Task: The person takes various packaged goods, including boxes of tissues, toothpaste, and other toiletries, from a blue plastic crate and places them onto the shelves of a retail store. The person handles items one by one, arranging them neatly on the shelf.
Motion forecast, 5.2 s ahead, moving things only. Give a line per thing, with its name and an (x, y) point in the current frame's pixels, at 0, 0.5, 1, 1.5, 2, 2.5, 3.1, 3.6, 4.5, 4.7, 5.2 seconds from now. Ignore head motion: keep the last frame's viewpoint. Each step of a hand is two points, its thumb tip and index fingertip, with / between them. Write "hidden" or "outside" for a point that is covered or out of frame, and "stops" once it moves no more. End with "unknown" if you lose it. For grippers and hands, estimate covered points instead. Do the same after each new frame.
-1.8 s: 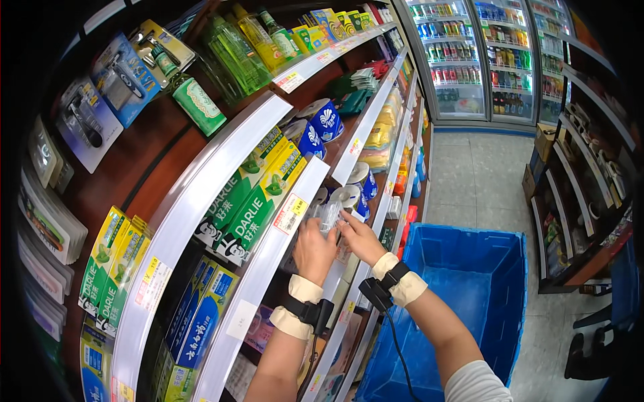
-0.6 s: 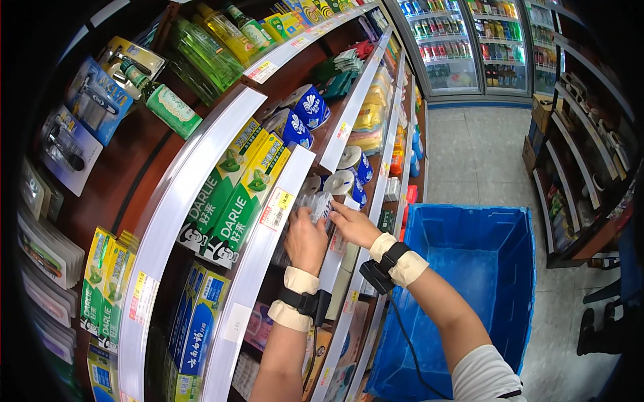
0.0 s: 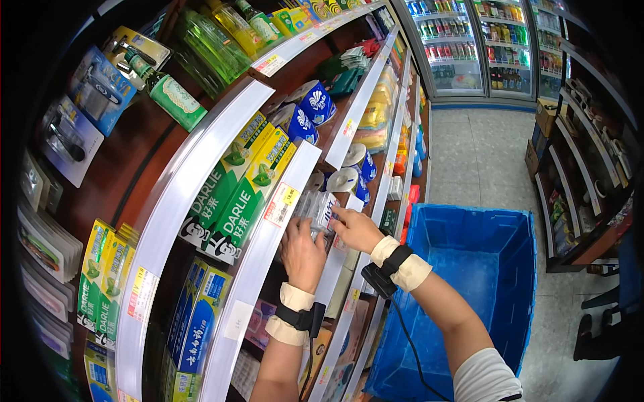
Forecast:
small clear floss pick box: hidden hidden hidden (429, 301) (444, 306) (411, 279) (336, 281) (318, 263) (308, 253) stops
left hand: (319, 235)/(308, 221) (313, 239)/(306, 223) (343, 285)/(332, 261) (382, 352)/(384, 338) (393, 347)/(394, 333) (408, 329)/(388, 297) (341, 303)/(321, 283) (324, 282)/(305, 270) (311, 269)/(293, 258) (308, 266)/(289, 257) (305, 265)/(287, 255)
right hand: (334, 222)/(334, 210) (329, 230)/(331, 212) (433, 230)/(432, 223) (424, 312)/(441, 295) (437, 311)/(452, 302) (415, 289)/(420, 253) (358, 290)/(358, 257) (339, 288)/(338, 253) (329, 281)/(325, 246) (328, 280)/(324, 245) (328, 282)/(323, 251)

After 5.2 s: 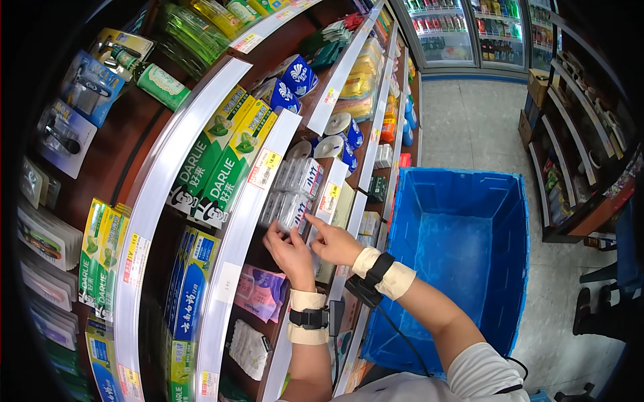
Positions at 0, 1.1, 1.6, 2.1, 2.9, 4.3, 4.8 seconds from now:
blue plastic crate: (451, 261) (451, 261) (452, 272) (447, 276) (452, 271) stops
left hand: (293, 229)/(275, 221) (337, 273)/(308, 254) (392, 343)/(385, 322) (382, 361)/(373, 341) outside outside outside
right hand: (316, 245)/(310, 215) (420, 277)/(418, 261) (495, 312)/(494, 296) (477, 348)/(479, 328) (449, 352)/(451, 344) (462, 364)/(463, 348) (460, 363)/(465, 351)

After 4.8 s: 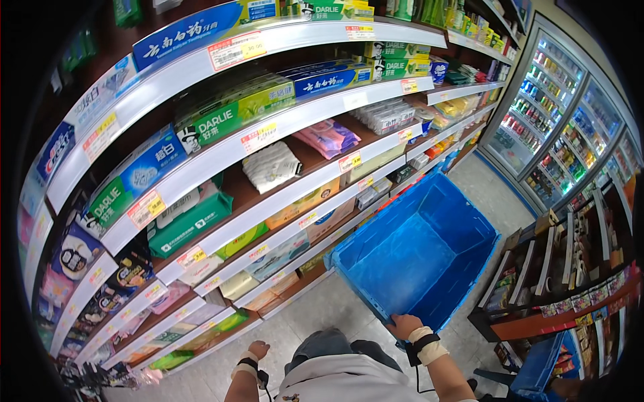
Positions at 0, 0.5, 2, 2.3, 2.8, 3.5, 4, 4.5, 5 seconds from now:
blue plastic crate: (415, 253) (412, 254) (424, 273) (424, 273) (424, 274) (423, 274) (429, 274) stops
left hand: (268, 349)/(266, 348) (274, 331)/(270, 328) (365, 298)/(358, 284) (362, 285)/(360, 275) (364, 282)/(362, 272) (264, 290)/(242, 276) (262, 275)/(237, 266) (255, 288)/(238, 275) (260, 302)/(243, 281)
right hand: (387, 325)/(393, 319) (389, 326)/(395, 322) (414, 365)/(415, 358) (405, 361)/(408, 354) (404, 360)/(407, 353) (411, 327)/(411, 315) (412, 337)/(415, 325) (398, 304)/(399, 288) (309, 244)/(319, 232)

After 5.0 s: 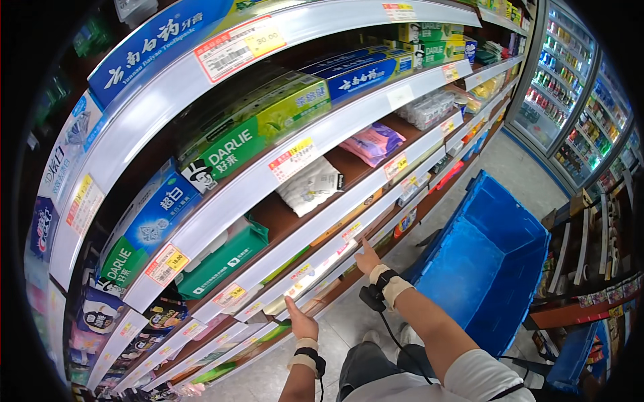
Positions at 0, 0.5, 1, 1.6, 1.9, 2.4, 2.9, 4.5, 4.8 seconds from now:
large floral tissue multipack: (320, 269) (320, 277) (323, 277) (324, 286) (331, 287) (337, 291) (350, 333) (474, 270) (466, 271)
left hand: (306, 318)/(286, 299) (309, 329)/(294, 307) (310, 333)/(297, 312) (304, 335)/(295, 322) (293, 301)/(312, 302) (302, 310)/(320, 310) (306, 358)/(329, 352) (442, 261)/(436, 262) (439, 273)/(429, 266)
right hand: (354, 254)/(362, 239) (356, 257)/(361, 250) (356, 257)/(364, 260) (361, 247)/(368, 267) (356, 257)/(376, 267) (353, 259)/(376, 267) (392, 292)/(380, 303) (496, 286)/(487, 282) (481, 299)/(472, 298)

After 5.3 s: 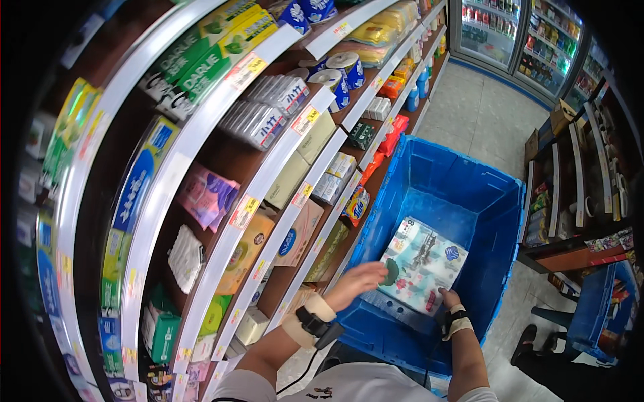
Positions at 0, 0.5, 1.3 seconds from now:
left hand: (376, 274)/(382, 263) (280, 311)/(269, 301) (282, 270)/(268, 265)
right hand: (438, 289)/(438, 291) (422, 286)/(423, 280) (397, 286)/(404, 274)

